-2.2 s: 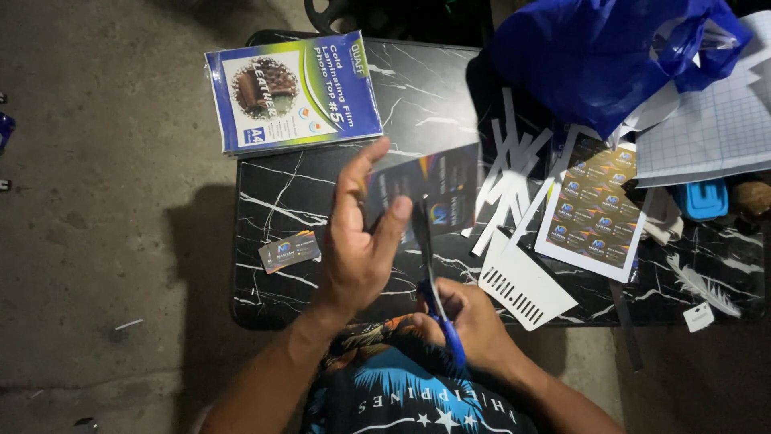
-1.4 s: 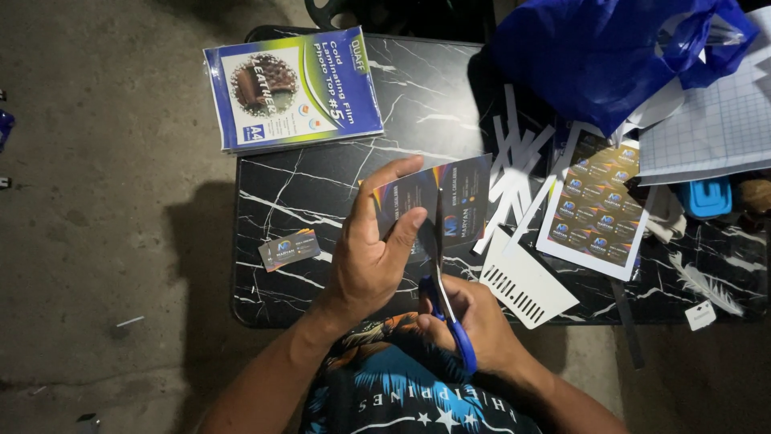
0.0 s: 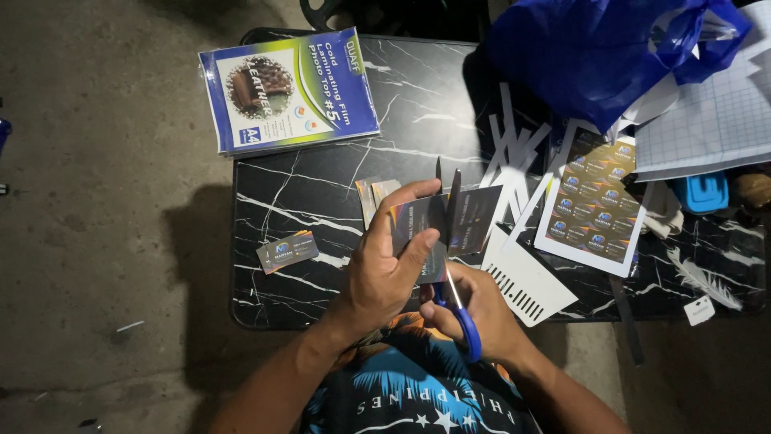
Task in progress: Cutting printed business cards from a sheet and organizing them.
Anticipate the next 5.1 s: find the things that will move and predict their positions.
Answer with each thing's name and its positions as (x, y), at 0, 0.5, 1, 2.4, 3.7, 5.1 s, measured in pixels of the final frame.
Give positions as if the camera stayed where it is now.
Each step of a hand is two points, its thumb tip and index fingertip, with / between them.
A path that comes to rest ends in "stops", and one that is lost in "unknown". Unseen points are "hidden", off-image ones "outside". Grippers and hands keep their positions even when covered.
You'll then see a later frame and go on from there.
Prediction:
blue-handled scissors: (446, 263) (444, 260) (433, 248) (455, 186) stops
two-card printed strip: (442, 231) (439, 231) (424, 223) hidden hidden hidden
stack of business cards: (375, 197) (375, 197) (375, 197) (391, 212) (385, 212) (386, 271)
left hand: (435, 237)/(431, 186) (433, 237)/(427, 186) (418, 224)/(413, 187) (392, 230)/(372, 179) (375, 237)/(376, 195) (374, 230)/(408, 231)
right hand: (425, 311)/(424, 298) (422, 307)/(421, 297) (412, 284)/(417, 287) (455, 212)/(470, 195) (383, 226)/(402, 212) (401, 298)/(392, 231)

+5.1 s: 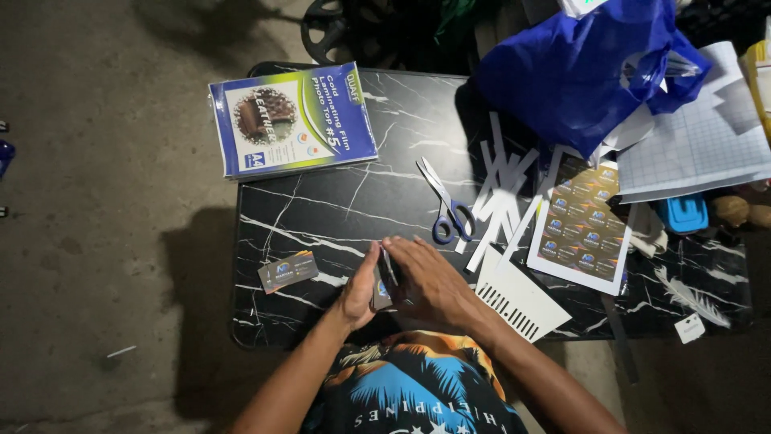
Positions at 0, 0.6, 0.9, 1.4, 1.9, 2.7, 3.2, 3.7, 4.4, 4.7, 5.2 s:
stack of business cards: (383, 281) (387, 285) (386, 282) (413, 259) (405, 286) (409, 277) (424, 276) (465, 267) (384, 322) (331, 297) (286, 283)
left hand: (371, 244)/(404, 245) (366, 242)/(407, 244) (368, 244)/(404, 248) (406, 289)/(414, 274) (401, 265)/(414, 256) (392, 242)/(429, 259) (415, 236)/(443, 259) (460, 232)/(480, 243) (373, 305)/(386, 300) (289, 302)/(310, 305) (280, 303)/(272, 298)
right hand: (398, 310)/(388, 243) (396, 326)/(379, 250) (395, 323)/(383, 248) (405, 304)/(421, 226) (406, 323)/(407, 240) (582, 389)/(574, 401) unknown

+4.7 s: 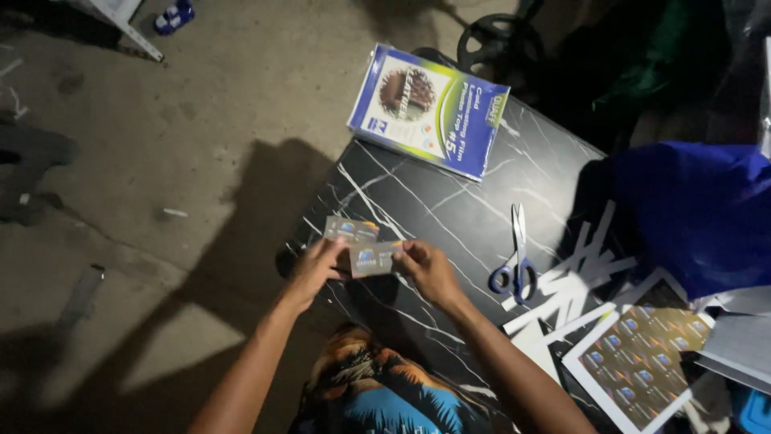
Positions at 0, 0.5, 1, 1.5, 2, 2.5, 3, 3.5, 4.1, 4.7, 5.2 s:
stack of business cards: (376, 258) (346, 223) (345, 228) (352, 258) (383, 280) (420, 295) (429, 299) (433, 289) (445, 287) (450, 293) (441, 277)
left hand: (340, 240)/(354, 254) (326, 239)/(321, 231) (315, 230)/(323, 231) (336, 242)/(369, 247) (383, 280)/(405, 256) (420, 292)/(428, 282) (432, 293)/(446, 280) (418, 281)/(448, 275) (435, 282)/(443, 280) (449, 302)/(452, 288) (435, 276)/(429, 268)
right hand: (398, 255)/(395, 255) (357, 249)/(368, 202) (354, 255)/(368, 218) (352, 280)/(359, 230) (377, 301)/(388, 252) (409, 320)/(430, 264) (412, 323)/(440, 268) (452, 303)/(455, 287) (428, 333)/(468, 265) (435, 323)/(460, 262) (459, 279)/(464, 247)

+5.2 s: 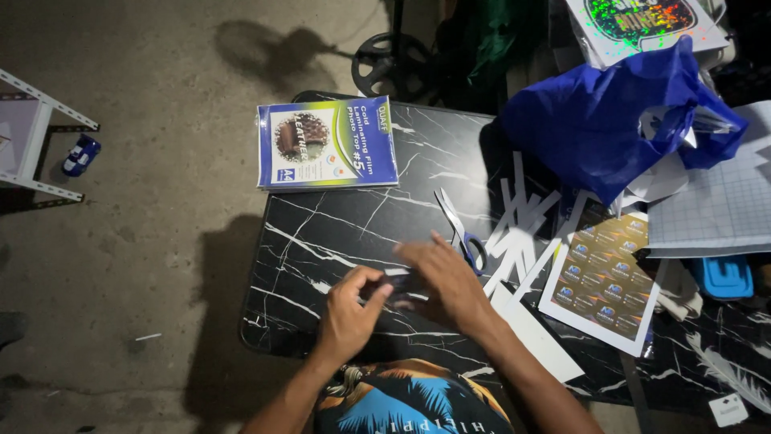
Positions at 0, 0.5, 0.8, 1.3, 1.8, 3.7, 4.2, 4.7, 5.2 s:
stack of business cards: (393, 287) (388, 274) (394, 278) (393, 276) (386, 307) (388, 273) (391, 291) (407, 292) (325, 279)
left hand: (387, 288)/(381, 284) (371, 286)/(374, 272) (377, 286)/(375, 278) (382, 277)/(378, 284) (358, 315)/(394, 285) (344, 282)/(404, 260) (343, 297)/(395, 291) (374, 290)/(405, 276) (309, 272)/(309, 266)
right hand: (409, 282)/(398, 251) (414, 277)/(410, 271) (416, 283)/(411, 275) (409, 298)/(407, 270) (416, 319)/(412, 301) unknown

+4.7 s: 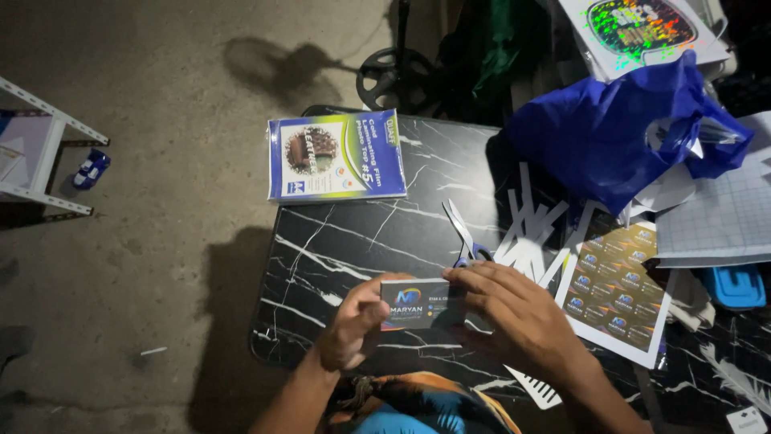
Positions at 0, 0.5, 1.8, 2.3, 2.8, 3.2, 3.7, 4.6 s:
blue-handled scissors: (467, 240) (467, 240) (497, 236) (545, 242) (554, 250) stops
stack of business cards: (419, 304) (333, 289) (321, 304) stops
laminating film pack: (337, 156) (337, 156) (337, 156) (337, 165) (339, 161) (433, 257) (458, 295) (454, 297)
left hand: (384, 301)/(414, 287) (316, 282)/(315, 277) (283, 286)/(272, 279) (311, 210)/(311, 216) (325, 201)/(312, 190) (378, 264)/(378, 284) (399, 305)/(403, 305) (402, 300)/(406, 297)
right hand: (453, 326)/(462, 300) (443, 319)/(445, 291) (478, 278)/(497, 249) (518, 270)/(548, 250) (516, 284)/(533, 265) (458, 265)/(459, 238) (476, 290)/(467, 271) (460, 301)/(465, 282)

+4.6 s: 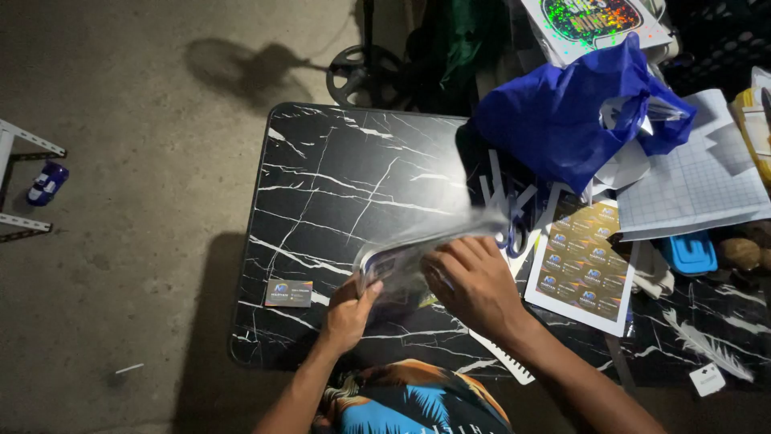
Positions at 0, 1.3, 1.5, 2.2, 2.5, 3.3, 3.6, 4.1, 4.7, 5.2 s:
laminating film pack: (419, 268) (423, 280) (423, 285) (428, 270) (336, 184) (324, 145) stops
white laminating film sheet: hidden hidden hidden (565, 143) (501, 197) (431, 255) (418, 252) (419, 243) (425, 231) (424, 231)
left hand: (376, 285)/(380, 283) (375, 291)/(383, 281) (382, 291)/(389, 285) (368, 265)/(367, 273) (301, 201)/(308, 196) (310, 215)/(331, 222) (329, 259)/(335, 254) (373, 279)/(372, 270) (381, 284)/(389, 274) (383, 286)/(385, 285)
right hand: (428, 275)/(431, 256) (428, 262)/(431, 248) (428, 264)/(431, 253) (666, 107)/(679, 80) unknown

